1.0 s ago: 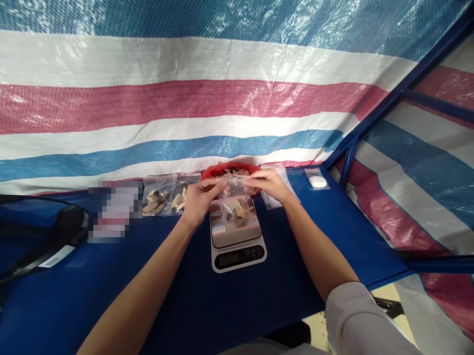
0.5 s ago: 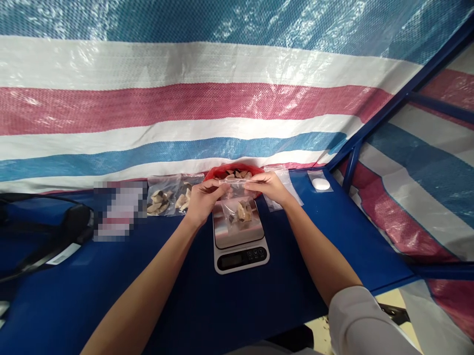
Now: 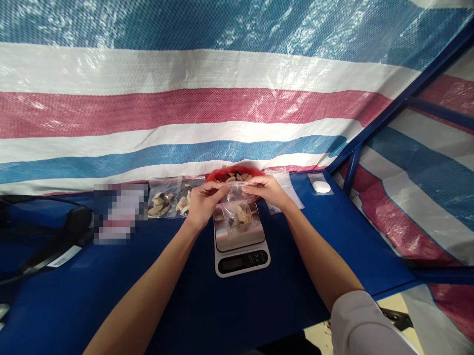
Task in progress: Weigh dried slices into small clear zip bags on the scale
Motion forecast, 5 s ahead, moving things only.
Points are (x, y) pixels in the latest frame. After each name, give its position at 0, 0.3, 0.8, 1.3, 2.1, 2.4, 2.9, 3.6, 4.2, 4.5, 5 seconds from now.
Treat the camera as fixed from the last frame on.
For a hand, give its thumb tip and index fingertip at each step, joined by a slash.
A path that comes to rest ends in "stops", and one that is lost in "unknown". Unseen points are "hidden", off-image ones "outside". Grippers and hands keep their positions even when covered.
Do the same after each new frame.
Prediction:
left hand: (232, 187)/(229, 190) (236, 189)/(233, 191) (236, 190)/(234, 189) (243, 189)/(240, 191) (241, 190)/(238, 191) (240, 191)/(238, 190) (239, 191)/(236, 192) (237, 191)/(235, 195) (236, 190)/(235, 190) (234, 190)/(233, 192) (230, 190)/(230, 194)

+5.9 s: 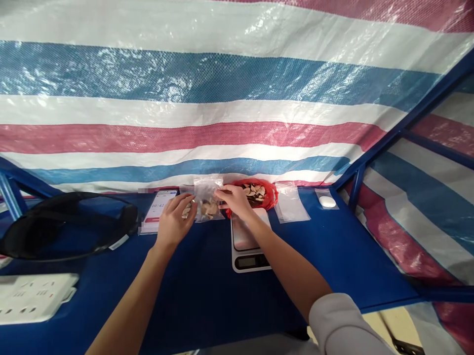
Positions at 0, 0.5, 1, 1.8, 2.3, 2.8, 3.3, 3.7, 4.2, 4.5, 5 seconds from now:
clear zip bag of dried slices: (209, 200) (201, 201) (195, 197) (191, 201) stops
left hand: (197, 204)/(198, 198) (193, 206)/(196, 195) (197, 205)/(198, 195) (216, 219)/(218, 210) (223, 220)/(224, 210) (224, 221)/(226, 210) (226, 219)/(228, 209) (225, 219)/(228, 207) (227, 218)/(229, 208) (226, 217)/(228, 209) (239, 208)/(240, 203)
right hand: (213, 192)/(214, 193) (194, 189)/(193, 191) (206, 213)/(203, 208) (240, 217)/(233, 212) (284, 223)/(280, 214) (282, 223)/(277, 214) (288, 215)/(284, 207) (286, 217)/(282, 211) (289, 215)/(284, 213) (293, 210)/(289, 208) (293, 207)/(285, 207)

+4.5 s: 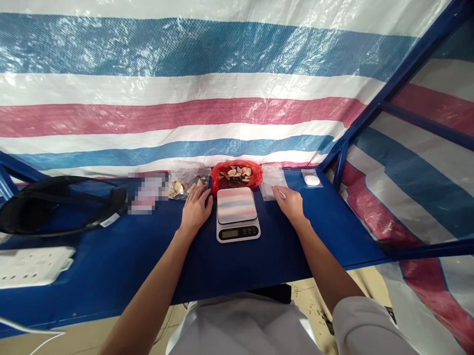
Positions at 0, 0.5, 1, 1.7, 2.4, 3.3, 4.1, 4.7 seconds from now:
clear zip bag: (274, 183) (269, 188) (242, 193) (229, 187) (231, 192) (217, 199) (219, 201) (221, 199)
left hand: (211, 197)/(213, 190) (219, 186)/(222, 183) (234, 183)/(238, 179) (219, 175)/(219, 174) (220, 180)/(221, 180) (218, 184)/(217, 185) (225, 178)/(221, 188) (224, 183)/(221, 190)
right hand: (274, 189)/(271, 187) (268, 182)/(263, 184) (247, 183)/(243, 186) (249, 173)/(242, 178) (239, 175)/(237, 175) (228, 180)/(226, 178) (226, 188)/(221, 187) (230, 184)/(228, 185)

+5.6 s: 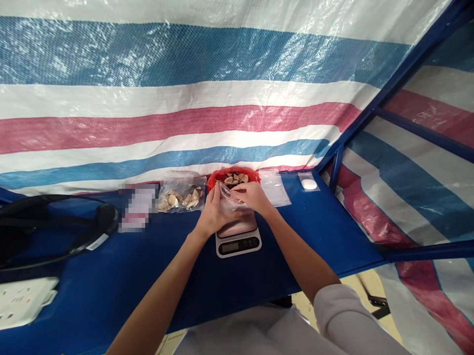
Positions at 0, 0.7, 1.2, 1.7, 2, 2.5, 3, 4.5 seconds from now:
clear zip bag: (228, 204) (227, 207) (228, 206) (222, 200) (210, 193) (207, 187) (208, 186) (220, 195)
left hand: (240, 213)/(219, 181) (232, 204)/(226, 184) (236, 209)/(225, 184) (231, 197)/(225, 184) (220, 187)/(211, 176) (217, 180)/(209, 170) (218, 182)/(211, 173) (235, 199)/(231, 179)
right hand: (231, 192)/(229, 194) (231, 193)/(229, 191) (228, 195)/(225, 196) (228, 190)/(225, 186) (240, 182)/(238, 180) (233, 183)/(225, 181) (231, 182)/(225, 180) (232, 186)/(230, 193)

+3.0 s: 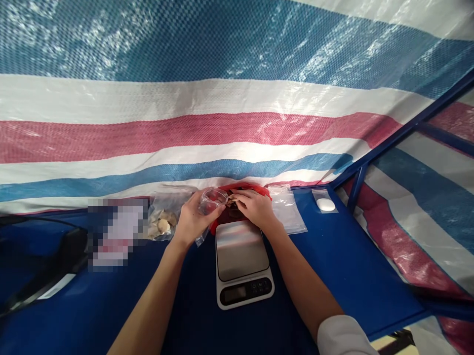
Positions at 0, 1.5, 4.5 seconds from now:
clear zip bag: (210, 210) (225, 222) (219, 223)
left hand: (223, 205)/(215, 192) (244, 228)/(239, 201) (238, 223)/(236, 209)
right hand: (238, 200)/(230, 197) (241, 212)/(238, 221) (231, 212)/(226, 209)

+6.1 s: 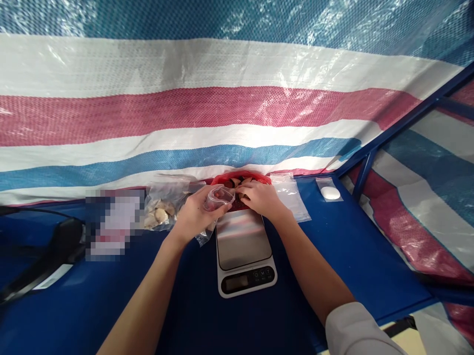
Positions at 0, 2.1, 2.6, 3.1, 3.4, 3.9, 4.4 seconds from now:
left hand: (231, 204)/(226, 190) (237, 211)/(236, 191) (232, 208)/(228, 186) (229, 204)/(223, 185) (230, 204)/(224, 186) (229, 205)/(224, 187) (237, 211)/(233, 190)
right hand: (241, 195)/(233, 192) (228, 203)/(222, 200) (236, 198)/(228, 195) (249, 199)/(244, 201) (249, 200)/(242, 202) (242, 198)/(239, 199) (236, 197)/(229, 199)

